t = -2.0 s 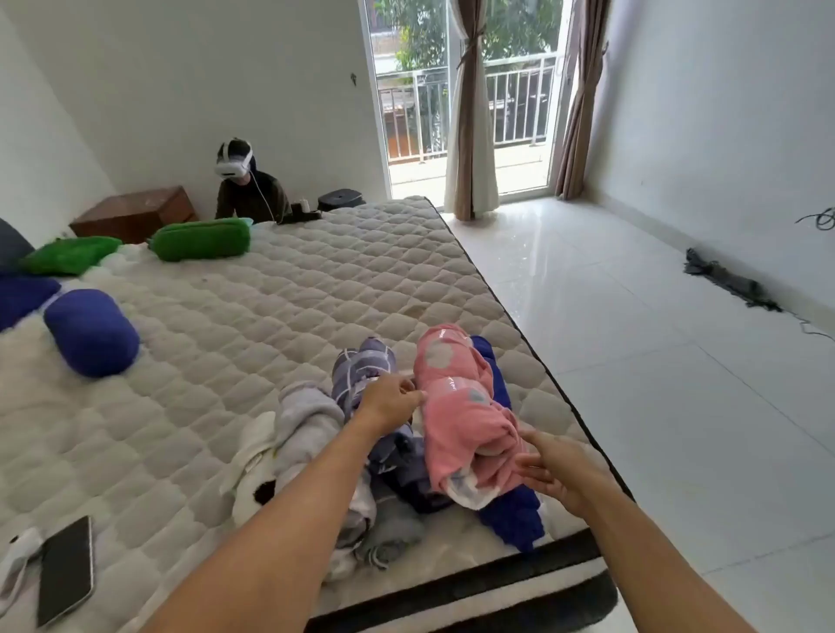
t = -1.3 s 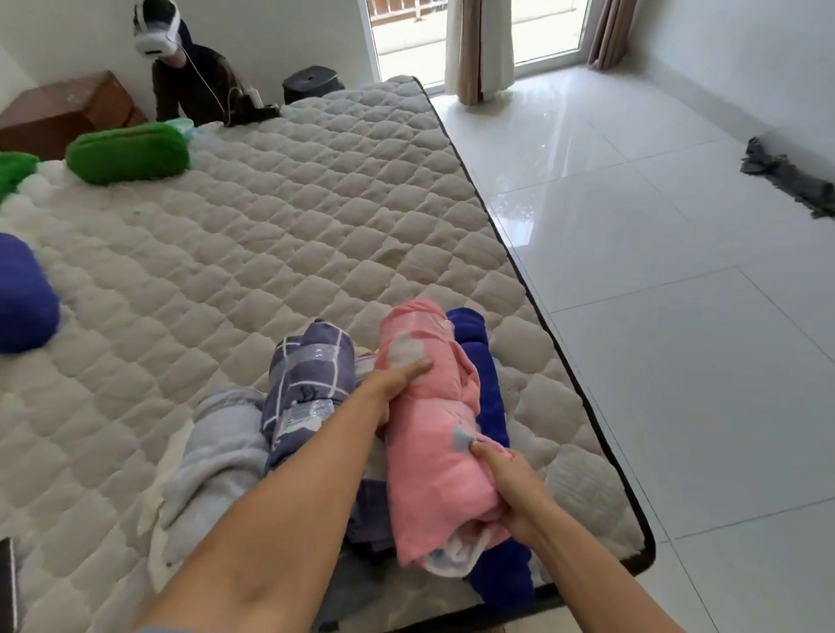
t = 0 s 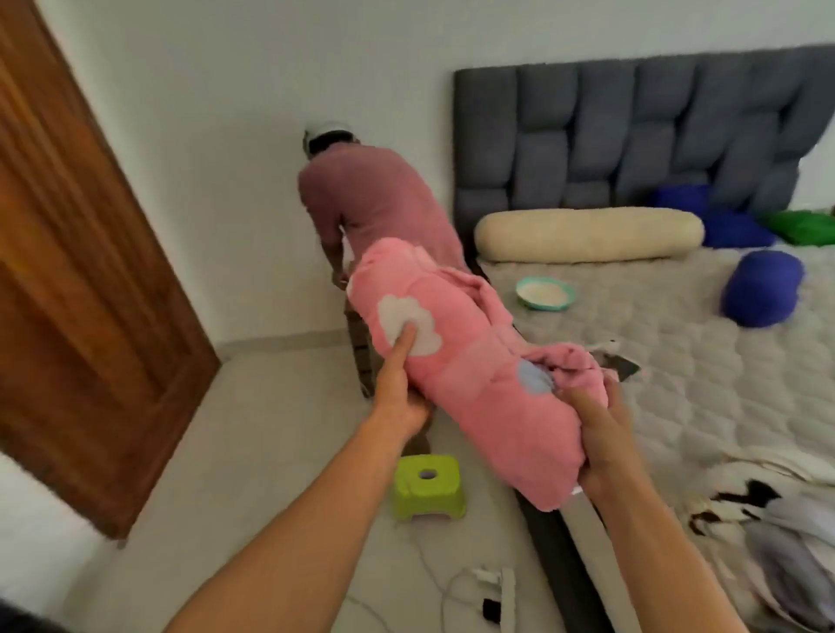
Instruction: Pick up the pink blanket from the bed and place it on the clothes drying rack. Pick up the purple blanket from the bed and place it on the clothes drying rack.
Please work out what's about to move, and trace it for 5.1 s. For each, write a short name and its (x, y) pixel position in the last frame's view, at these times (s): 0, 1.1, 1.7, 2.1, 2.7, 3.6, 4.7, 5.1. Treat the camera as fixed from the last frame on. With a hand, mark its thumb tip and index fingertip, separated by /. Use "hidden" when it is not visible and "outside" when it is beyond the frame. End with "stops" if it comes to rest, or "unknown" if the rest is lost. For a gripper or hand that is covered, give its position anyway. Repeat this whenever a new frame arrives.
pink rolled blanket: (470, 372) outside outside outside outside stops
left hand: (419, 325)/(432, 329) outside outside outside (8, 446)/(29, 452) outside outside outside
right hand: (554, 395)/(565, 372) outside outside outside (125, 476)/(125, 471) outside outside outside

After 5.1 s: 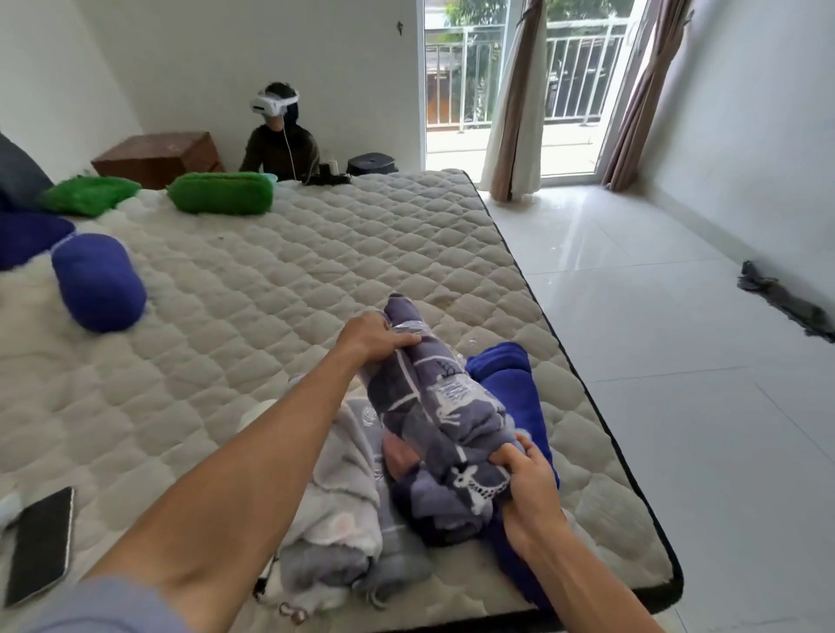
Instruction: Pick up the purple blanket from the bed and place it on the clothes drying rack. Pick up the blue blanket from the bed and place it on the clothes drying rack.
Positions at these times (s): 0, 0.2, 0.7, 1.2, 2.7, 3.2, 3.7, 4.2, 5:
purple checked rolled blanket: (437, 411) (472, 432) outside hidden hidden hidden hidden hidden hidden
left hand: (421, 335)/(389, 342) (422, 351)/(393, 374) outside unknown
right hand: (490, 459)/(494, 442) (532, 485)/(531, 461) outside unknown

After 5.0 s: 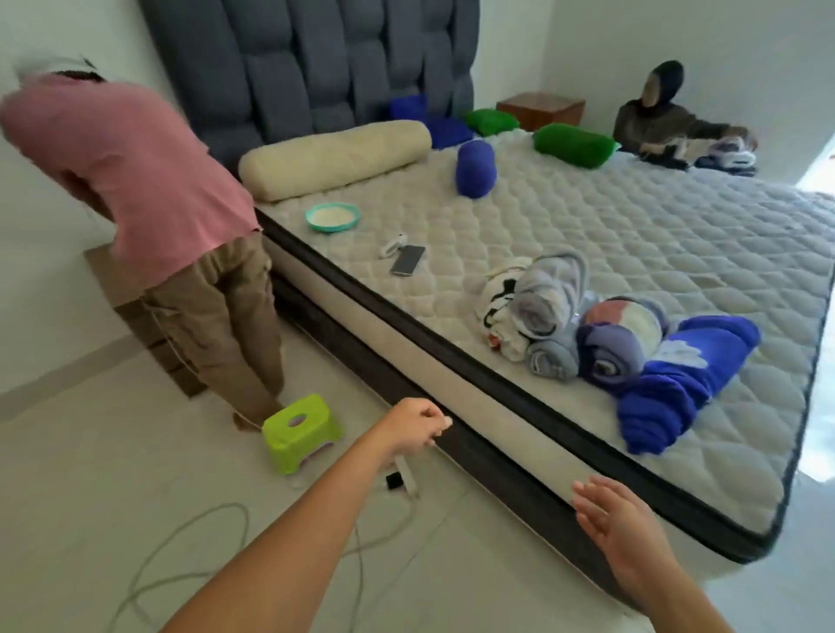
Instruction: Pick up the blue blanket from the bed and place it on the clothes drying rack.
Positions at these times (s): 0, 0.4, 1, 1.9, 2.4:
blue blanket with cloud face: (684, 376) (684, 376) (684, 376) (686, 373) (738, 336)
left hand: (447, 418)/(444, 427) (602, 361)/(597, 365) (701, 343)/(690, 336) (697, 351)/(684, 351) (738, 290)/(727, 291)
right hand: (586, 485)/(581, 475) (677, 412)/(672, 404) (671, 403)/(678, 430) (670, 392)/(677, 400) (758, 387)/(751, 384)

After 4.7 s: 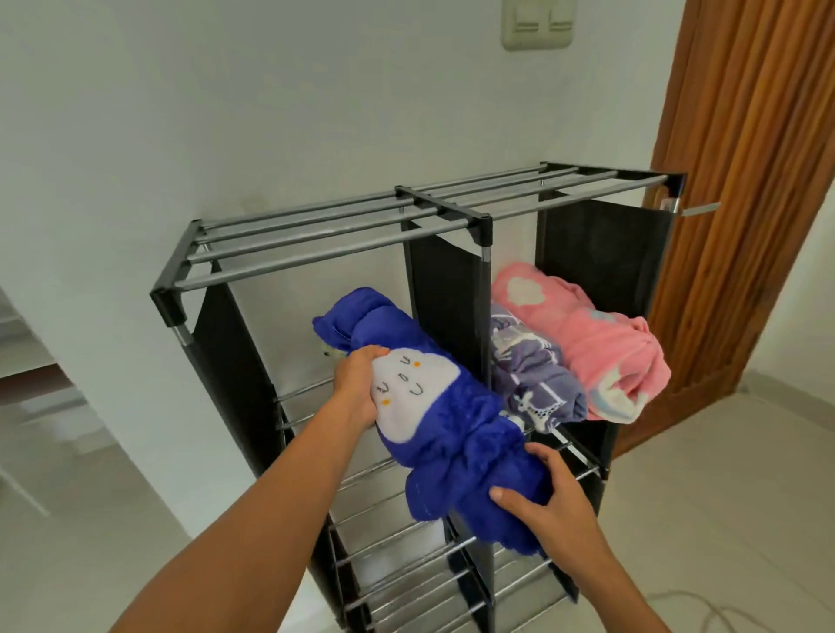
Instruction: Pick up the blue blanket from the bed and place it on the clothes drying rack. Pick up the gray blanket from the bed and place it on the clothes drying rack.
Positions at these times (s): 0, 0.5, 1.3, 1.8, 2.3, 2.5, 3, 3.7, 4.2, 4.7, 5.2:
blue blanket with cloud face: (433, 415) (432, 393) (428, 403) stops
left hand: (396, 356)/(391, 351) (396, 339)/(394, 337) (508, 391)/(504, 402) outside unknown
right hand: (488, 497)/(513, 454) (475, 437)/(493, 410) (561, 538)/(583, 529) unknown

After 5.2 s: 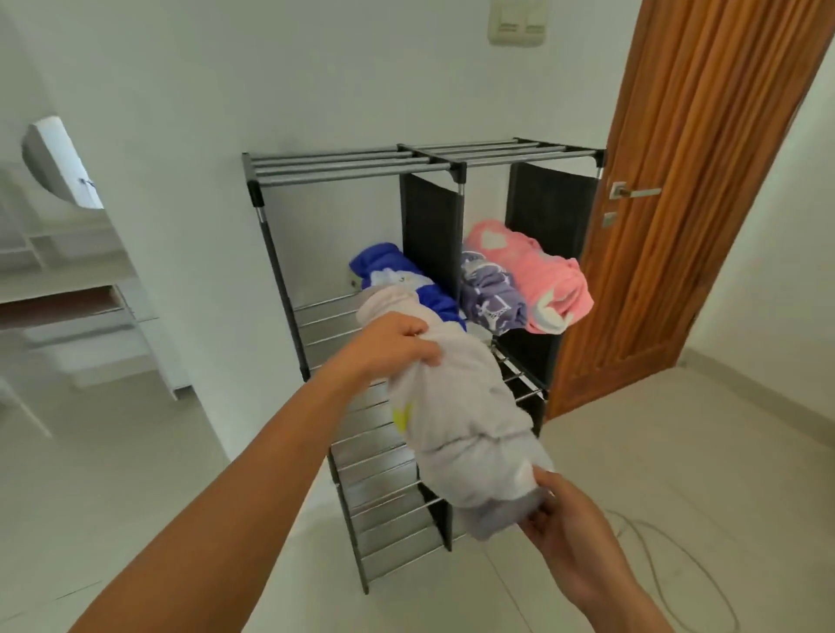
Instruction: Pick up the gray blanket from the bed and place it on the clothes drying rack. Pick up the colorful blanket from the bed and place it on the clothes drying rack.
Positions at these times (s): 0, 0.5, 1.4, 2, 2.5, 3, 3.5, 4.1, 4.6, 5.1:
light gray rolled blanket: (454, 411) (368, 309) (351, 326) (338, 333) stops
left hand: (440, 354)/(427, 349) (361, 245)/(354, 254) (348, 293)/(339, 275) (502, 346)/(505, 350) outside unknown
right hand: (528, 472)/(508, 465) (411, 348)/(403, 349) (356, 339)/(358, 335) (481, 443)/(486, 440) outside unknown

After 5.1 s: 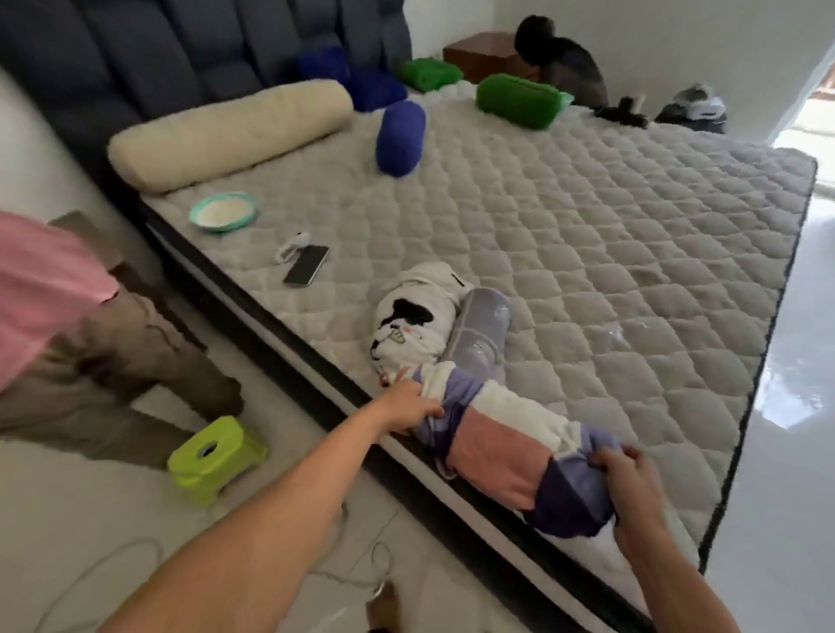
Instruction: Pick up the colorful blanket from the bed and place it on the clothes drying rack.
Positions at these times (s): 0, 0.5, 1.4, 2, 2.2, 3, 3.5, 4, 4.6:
colorful patchwork rolled blanket: (511, 450) outside outside outside outside outside outside hidden hidden
left hand: (441, 410)/(433, 405) outside unknown
right hand: (589, 455)/(594, 449) (203, 581)/(220, 551) outside outside outside outside outside (86, 531)/(108, 506) (425, 479)/(423, 474)

